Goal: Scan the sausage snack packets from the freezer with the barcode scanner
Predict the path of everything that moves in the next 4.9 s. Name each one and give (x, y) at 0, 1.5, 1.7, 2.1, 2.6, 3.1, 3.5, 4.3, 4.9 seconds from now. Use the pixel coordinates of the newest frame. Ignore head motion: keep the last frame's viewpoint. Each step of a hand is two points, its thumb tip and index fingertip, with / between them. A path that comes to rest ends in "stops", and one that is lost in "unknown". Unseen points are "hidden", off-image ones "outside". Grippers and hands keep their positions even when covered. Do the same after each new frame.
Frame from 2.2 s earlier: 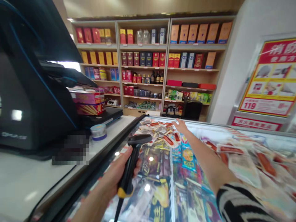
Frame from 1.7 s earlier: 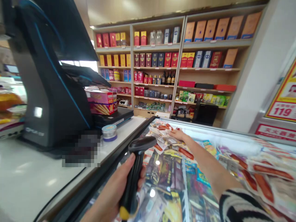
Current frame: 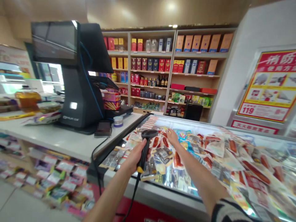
black and yellow barcode scanner: (145, 150) (163, 153) (164, 154) (170, 154) (170, 153) (171, 154) (170, 151) (154, 150) (162, 151)
red sausage packet: (178, 160) (184, 145) (186, 145) (191, 142) (190, 137) (190, 138) (205, 134) (217, 140) (217, 140)
red sausage packet: hidden hidden hidden hidden hidden hidden hidden (168, 141) (179, 140)
left hand: (146, 140)/(149, 145) (166, 141)/(168, 150) (167, 141)/(169, 149) (171, 141)/(174, 150) (173, 141)/(175, 148) (174, 142)/(178, 148) (173, 140)/(176, 147) (156, 140)/(159, 148) (165, 140)/(169, 147)
right hand: (168, 133)/(168, 131) (183, 147)/(188, 138) (183, 143)/(183, 142) (186, 140)/(186, 140) (191, 139)/(190, 142) (191, 140)/(189, 142) (205, 138)/(203, 139) (169, 144)/(169, 139) (181, 145)/(180, 139)

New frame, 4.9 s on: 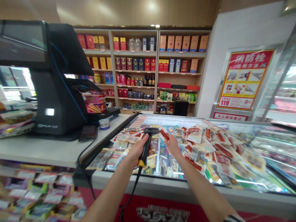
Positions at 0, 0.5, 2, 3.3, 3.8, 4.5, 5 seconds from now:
black and yellow barcode scanner: (146, 146) (148, 145) (151, 146) (144, 148) (144, 145) (132, 147) (143, 145)
red sausage packet: (164, 134) (190, 131) (193, 130) (193, 130) hidden hidden hidden
clear packet of grey snack sticks: hidden hidden hidden (168, 138) (192, 130) hidden hidden
red sausage packet: hidden hidden hidden hidden hidden (151, 139) (164, 134)
left hand: (148, 135)/(152, 141) (150, 134)/(154, 140) (153, 134)/(157, 141) (145, 137)/(150, 143) (146, 135)/(149, 142) (135, 136)/(138, 143) (145, 134)/(147, 142)
right hand: (166, 139)/(165, 134) (190, 134)/(193, 130) (175, 137)/(180, 130) (174, 138)/(176, 130) (197, 131)/(199, 124) (151, 141)/(153, 140) (165, 138)/(166, 135)

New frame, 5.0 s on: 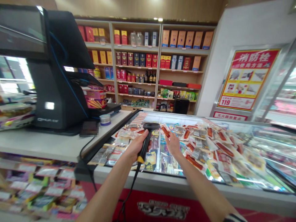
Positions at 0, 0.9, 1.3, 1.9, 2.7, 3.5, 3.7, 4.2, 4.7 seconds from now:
black and yellow barcode scanner: (146, 142) (132, 142) (129, 144) (138, 144) (148, 143) (129, 142) (133, 143) (148, 144) (153, 144)
red sausage packet: hidden (146, 139) (148, 137) (161, 145) (172, 133) (201, 131) stops
clear packet of brown snack: hidden hidden hidden hidden hidden (136, 156) (155, 147) (173, 134) hidden
left hand: (149, 131)/(150, 139) (133, 131)/(136, 137) (131, 133)/(135, 139) (141, 134)/(143, 140) (151, 133)/(153, 140) (132, 131)/(136, 137) (136, 132)/(140, 138) (151, 133)/(154, 141) (155, 133)/(160, 140)
right hand: (167, 136)/(168, 132) (160, 134)/(162, 132) (150, 139)/(153, 138) (162, 145)/(162, 141) (171, 134)/(173, 130) (131, 161)/(141, 149) (154, 152)/(159, 143) (171, 137)/(176, 130) unknown

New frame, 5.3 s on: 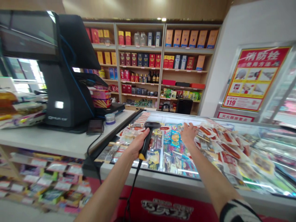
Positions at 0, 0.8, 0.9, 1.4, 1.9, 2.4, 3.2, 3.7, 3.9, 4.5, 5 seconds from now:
black and yellow barcode scanner: (147, 140) (141, 141) (142, 141) (149, 141) (133, 139) (125, 142) (141, 142) (142, 142) (142, 142) (145, 142) (146, 142)
small red sausage packet: (165, 128) (162, 134) (161, 134) (169, 131) (176, 132) (182, 133) (182, 133) (182, 133) (182, 133) hidden hidden
pale snack packet: hidden hidden hidden hidden hidden (137, 142) (159, 141) (157, 140) (159, 135) (170, 130) (174, 129)
left hand: (150, 129)/(153, 136) (144, 131)/(147, 138) (145, 131)/(147, 139) (152, 130)/(154, 138) (136, 129)/(139, 135) (128, 132)/(131, 138) (144, 132)/(147, 138) (145, 131)/(147, 139) (145, 131)/(148, 138) (148, 131)/(154, 137) (147, 130)/(153, 136)
right hand: (181, 130)/(183, 123) (164, 137)/(166, 134) (163, 137)/(165, 135) (168, 134)/(171, 131) (175, 131)/(179, 127) (140, 146)/(149, 135) (163, 138)/(162, 136) (158, 145)/(160, 137) (162, 141)/(164, 131) (172, 135)/(175, 126) (175, 134)/(180, 126)

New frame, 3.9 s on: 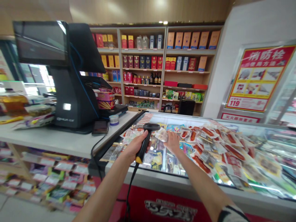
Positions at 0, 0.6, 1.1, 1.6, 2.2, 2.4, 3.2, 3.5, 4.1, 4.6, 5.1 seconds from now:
black and yellow barcode scanner: (145, 142) (148, 142) (149, 141) (124, 143) (131, 143) (130, 143) (148, 143) (143, 141) (103, 143) (128, 144) (142, 146)
pale snack packet: (161, 135) (172, 130) (176, 130) (178, 133) (178, 133) (178, 133) hidden hidden hidden hidden hidden
pale snack packet: hidden hidden hidden hidden (147, 140) (144, 142) (167, 133) (180, 129) (180, 133) stops
left hand: (148, 131)/(151, 138) (151, 131)/(157, 137) (150, 130)/(156, 136) (126, 132)/(132, 136) (133, 132)/(137, 138) (133, 131)/(138, 137) (152, 132)/(156, 138) (145, 131)/(148, 137) (104, 132)/(113, 136) (131, 133)/(136, 138) (146, 135)/(149, 142)
right hand: (165, 141)/(167, 132) (175, 136)/(177, 127) (178, 134)/(183, 127) (144, 136)/(144, 131) (152, 139)/(150, 134) (146, 147)/(145, 137) (169, 138)/(171, 127) (179, 132)/(185, 125) (103, 166)/(105, 159) (158, 142)/(158, 140) (163, 150)/(162, 139)

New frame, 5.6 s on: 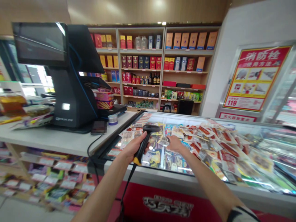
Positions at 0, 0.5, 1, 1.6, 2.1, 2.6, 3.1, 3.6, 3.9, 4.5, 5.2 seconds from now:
black and yellow barcode scanner: (144, 143) (149, 141) (125, 139) (126, 143) (144, 143) (141, 141) (136, 142) (140, 142) (146, 140) (146, 138) (103, 146)
clear packet of brown snack: (164, 142) (171, 130) hidden hidden hidden hidden hidden hidden hidden hidden hidden
clear packet of dark snack: hidden hidden hidden (151, 137) (168, 130) hidden hidden hidden hidden hidden hidden
red sausage packet: hidden hidden hidden hidden (159, 135) (159, 135) (155, 136) (162, 131) (171, 128) (184, 124) hidden
left hand: (147, 133)/(151, 139) (151, 131)/(155, 137) (128, 130)/(133, 134) (129, 132)/(134, 138) (147, 132)/(151, 138) (145, 131)/(149, 136) (140, 132)/(143, 139) (143, 131)/(148, 136) (149, 130)/(152, 136) (149, 128)/(153, 134) (106, 134)/(112, 138)
right hand: (168, 147)/(167, 137) (174, 135)/(175, 125) (163, 132)/(163, 129) (153, 141)/(154, 132) (169, 135)/(170, 126) (178, 128)/(178, 124) (158, 139)/(160, 138) (164, 134)/(165, 132) (172, 131)/(173, 129) (184, 127)/(187, 126) (125, 141)/(134, 134)

